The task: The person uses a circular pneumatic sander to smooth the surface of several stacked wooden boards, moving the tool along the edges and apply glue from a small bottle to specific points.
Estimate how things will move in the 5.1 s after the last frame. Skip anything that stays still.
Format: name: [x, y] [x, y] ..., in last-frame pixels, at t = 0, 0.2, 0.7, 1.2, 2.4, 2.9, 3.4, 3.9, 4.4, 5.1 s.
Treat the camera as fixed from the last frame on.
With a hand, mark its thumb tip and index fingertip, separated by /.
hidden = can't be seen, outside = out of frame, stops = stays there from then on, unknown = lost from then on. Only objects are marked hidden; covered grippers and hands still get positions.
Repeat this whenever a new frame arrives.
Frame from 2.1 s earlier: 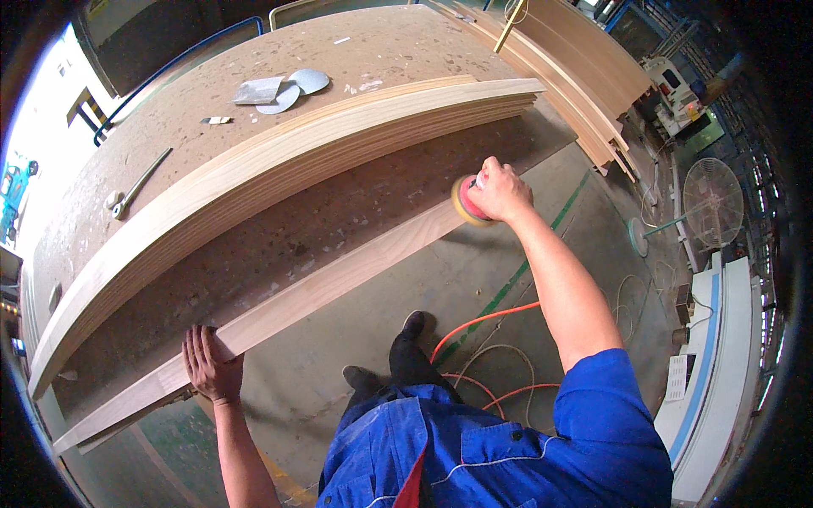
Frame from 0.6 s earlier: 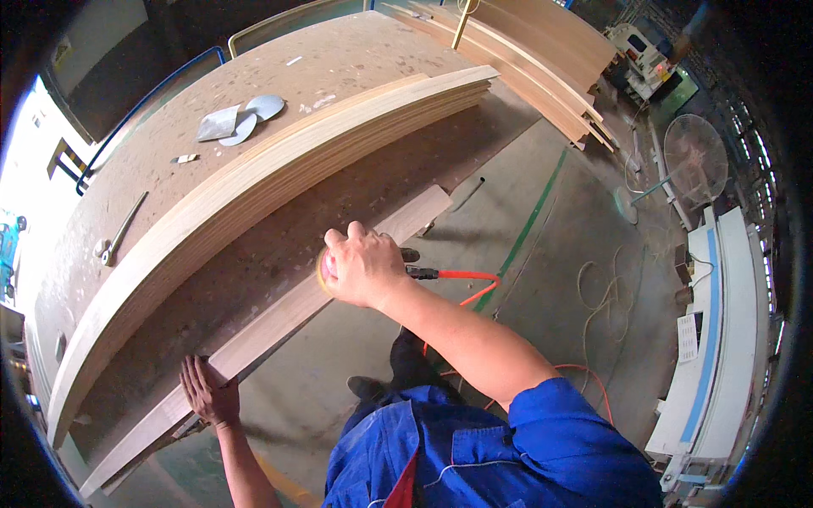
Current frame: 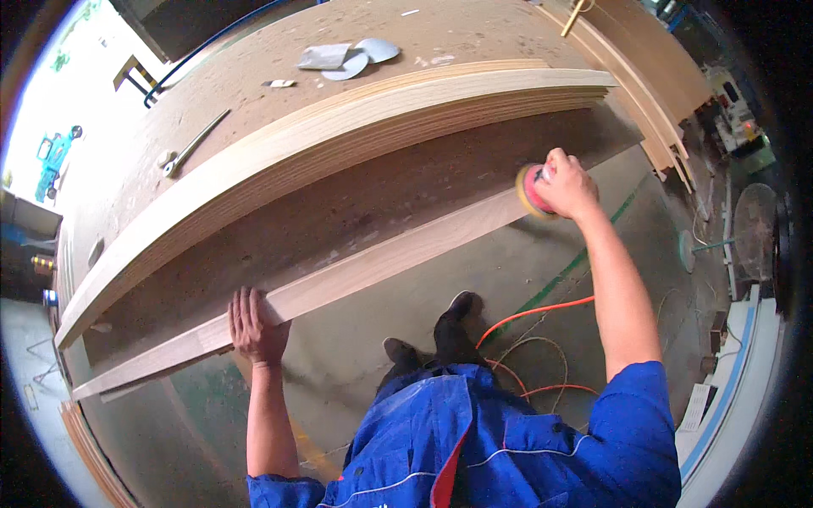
pink and yellow pneumatic sander: [539, 190] [520, 198] [416, 240] [349, 271] [404, 260] [499, 219] [419, 236] [349, 263] [275, 297] [244, 315]
long narrow wooden board: [349, 274] [341, 280] [331, 283] [310, 290] [338, 281] [348, 271] [328, 280] [287, 301] [261, 313] [247, 319]
left hand: [280, 304]/[255, 288] [276, 304]/[257, 288] [272, 303]/[256, 285] [283, 304]/[256, 285] [298, 317]/[262, 293] [308, 311]/[274, 285] [336, 307]/[291, 271] [250, 328]/[209, 311] stops
right hand: [539, 179]/[552, 162] [522, 188]/[533, 168] [423, 242]/[426, 211] [352, 270]/[354, 243] [411, 264]/[422, 231] [501, 215]/[511, 189] [424, 233]/[432, 202] [353, 263]/[354, 233] [279, 300]/[273, 274] [244, 314]/[242, 292]

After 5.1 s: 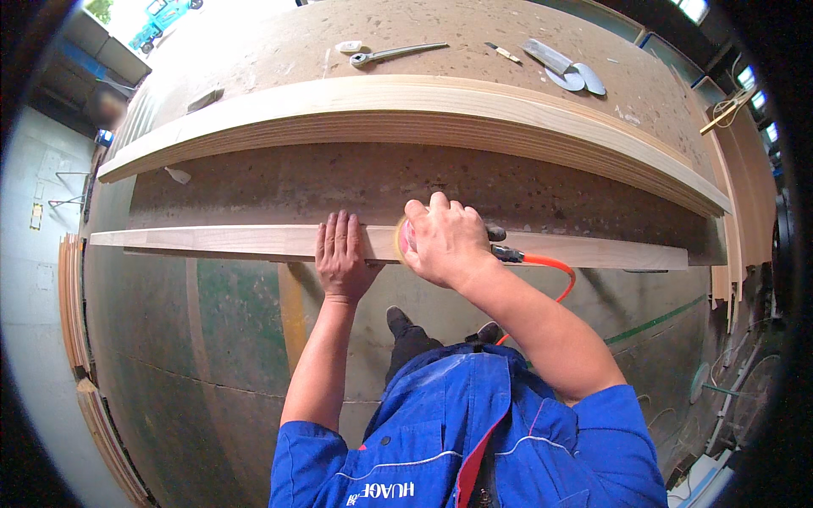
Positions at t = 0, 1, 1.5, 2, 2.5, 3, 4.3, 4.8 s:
pink and yellow pneumatic sander: [412, 239] [495, 240] [544, 243] [583, 245] [615, 249] [632, 252] [541, 246] [498, 242]
long narrow wooden board: [387, 243] [444, 246] [457, 246] [468, 248] [472, 246] [473, 246] [440, 246] [421, 244]
right hand: [413, 238]/[422, 215] [497, 246]/[511, 219] [548, 245]/[560, 221] [587, 246]/[601, 226] [621, 249]/[633, 232] [638, 248]/[649, 234] [545, 250]/[556, 225] [501, 249]/[512, 222]

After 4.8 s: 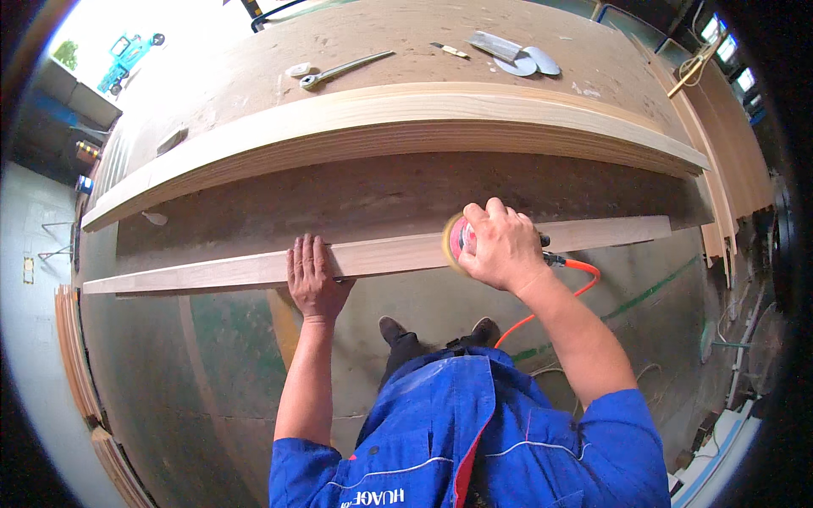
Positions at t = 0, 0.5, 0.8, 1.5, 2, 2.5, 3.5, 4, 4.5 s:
pink and yellow pneumatic sander: [464, 241] [415, 247] [391, 249] [357, 253] [361, 252] [405, 247] [548, 232] [596, 227] [614, 225]
long narrow wooden board: [391, 254] [371, 257] [363, 257] [346, 258] [349, 257] [367, 256] [432, 249] [443, 247] [444, 247]
right hand: [467, 248]/[474, 219] [420, 255]/[423, 223] [395, 257]/[396, 224] [361, 260]/[361, 230] [364, 259]/[368, 229] [408, 256]/[414, 222] [553, 230]/[565, 208] [602, 223]/[613, 206] [618, 219]/[629, 205]

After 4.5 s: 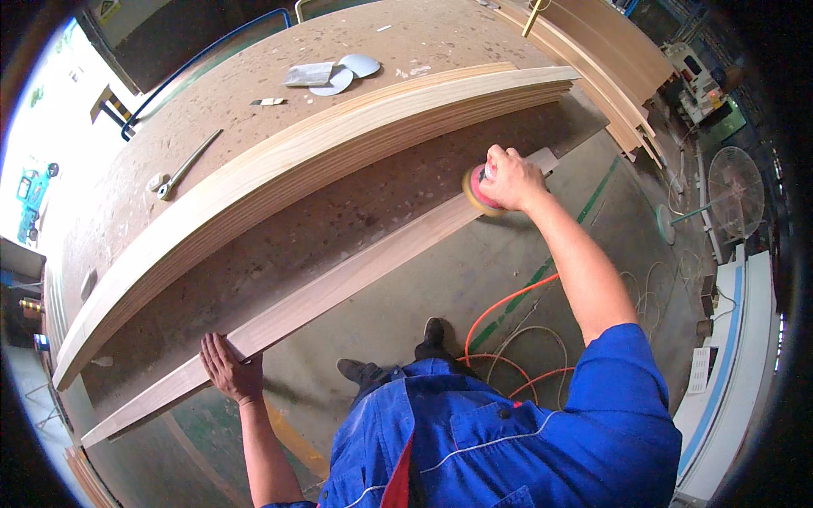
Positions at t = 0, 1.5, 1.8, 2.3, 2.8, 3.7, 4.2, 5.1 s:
pink and yellow pneumatic sander: [485, 188] [317, 292] [312, 291] [478, 195] [488, 190] [296, 304] [253, 336] [238, 343]
long narrow wooden board: [333, 287] [304, 305] [301, 305] [316, 296] [322, 292] [283, 316] [251, 337] [240, 342]
left hand: [251, 346]/[213, 332] [251, 347]/[215, 331] [253, 349]/[214, 331] [253, 357]/[222, 335] [296, 329]/[263, 309] [247, 362]/[197, 347] stops
right hand: [487, 180]/[494, 160] [311, 289]/[318, 271] [306, 284]/[314, 266] [474, 185]/[484, 165] [489, 179]/[495, 161] [299, 310]/[293, 275] [259, 340]/[246, 309] [241, 347]/[233, 319]

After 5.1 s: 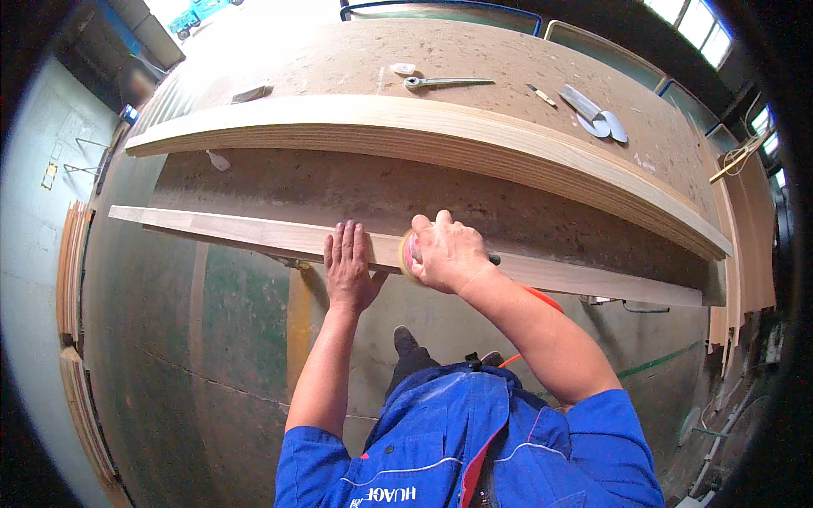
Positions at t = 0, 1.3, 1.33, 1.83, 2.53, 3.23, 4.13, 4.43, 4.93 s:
pink and yellow pneumatic sander: [417, 253] [462, 257] [463, 258] [488, 260] [528, 265] [582, 274] [630, 283] [633, 283] [582, 274]
long narrow wooden board: [394, 251] [427, 259] [428, 259] [443, 262] [462, 265] [482, 267] [499, 269] [506, 270] [518, 270]
right hand: [418, 259]/[428, 230] [465, 268]/[476, 236] [466, 269]/[477, 236] [490, 271]/[502, 238] [528, 275]/[543, 245] [585, 277]/[599, 256] [635, 281]/[647, 266] [638, 280]/[650, 266] [582, 275]/[601, 256]

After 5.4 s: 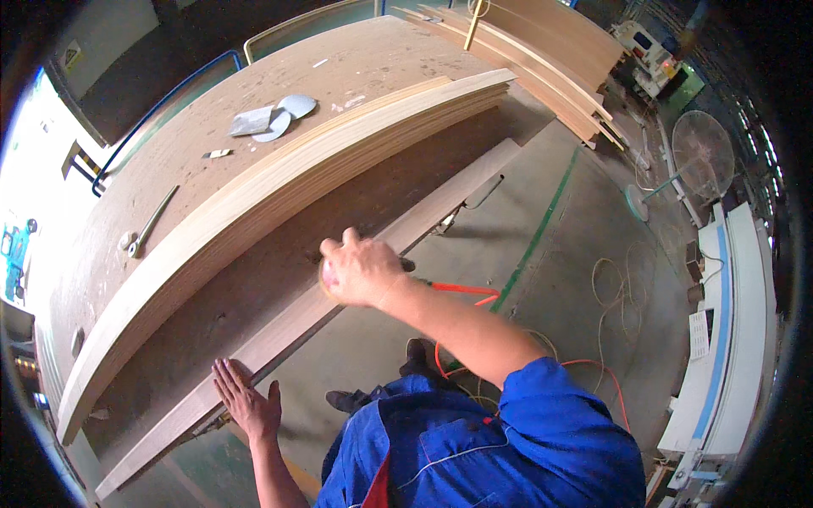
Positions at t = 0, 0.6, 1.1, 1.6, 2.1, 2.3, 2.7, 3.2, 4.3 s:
pink and yellow pneumatic sander: [335, 274] [472, 177] [427, 210] [309, 304] [313, 288] [411, 223] [436, 204] [330, 288] [230, 369]
long narrow wooden board: [313, 307] [339, 285] [312, 309] [291, 328] [292, 323] [302, 317] [304, 316] [272, 349] [222, 386]
left hand: [272, 386]/[223, 359] [270, 388]/[221, 360] [273, 381]/[223, 360] [275, 377]/[225, 361] [247, 385]/[214, 366] [251, 380]/[220, 364] [286, 355]/[248, 341] [218, 416]/[172, 403] [208, 416]/[165, 406]
right hand: [332, 277]/[336, 249] [469, 165]/[476, 150] [427, 207]/[430, 181] [303, 300]/[308, 283] [313, 287]/[315, 267] [407, 214]/[414, 193] [436, 195]/[439, 175] [338, 287]/[329, 258] [226, 370]/[220, 343]

